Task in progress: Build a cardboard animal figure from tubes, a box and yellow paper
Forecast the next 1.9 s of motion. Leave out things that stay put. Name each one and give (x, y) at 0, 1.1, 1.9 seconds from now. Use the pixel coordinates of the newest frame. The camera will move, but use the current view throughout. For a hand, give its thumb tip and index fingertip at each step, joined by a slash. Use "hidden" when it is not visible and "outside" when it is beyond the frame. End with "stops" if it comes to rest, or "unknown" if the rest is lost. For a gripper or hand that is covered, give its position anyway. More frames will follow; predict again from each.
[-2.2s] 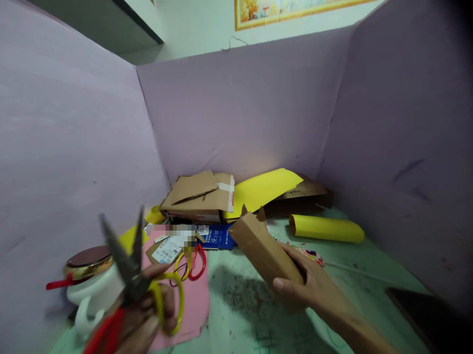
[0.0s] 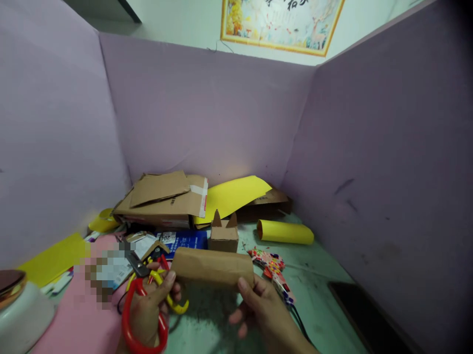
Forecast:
left hand: (183, 272)/(163, 266) (183, 270)/(162, 261) (185, 270)/(168, 255)

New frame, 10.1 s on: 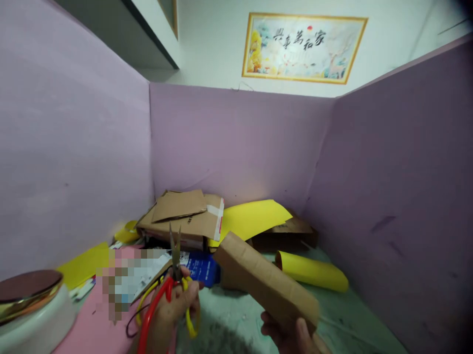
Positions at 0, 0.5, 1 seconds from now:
brown cardboard tube: (254, 283) (238, 298) (232, 299)
left hand: (202, 282)/(196, 280) (190, 269)/(189, 267) (192, 273)/(185, 263)

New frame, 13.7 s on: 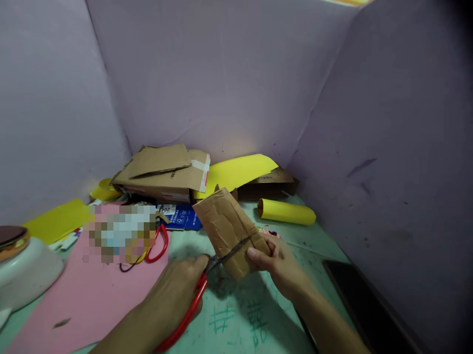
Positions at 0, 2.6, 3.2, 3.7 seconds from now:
large scissors with red and yellow handles: (205, 275) hidden (208, 296) (194, 297)
brown cardboard tube: (229, 233) (203, 250) (133, 225) (133, 225)
short cardboard tube section: hidden (231, 292) (243, 253) (200, 235)
right hand: (246, 251)/(243, 249) (229, 268)/(243, 277) (251, 250)/(246, 240) (229, 267)/(227, 239)

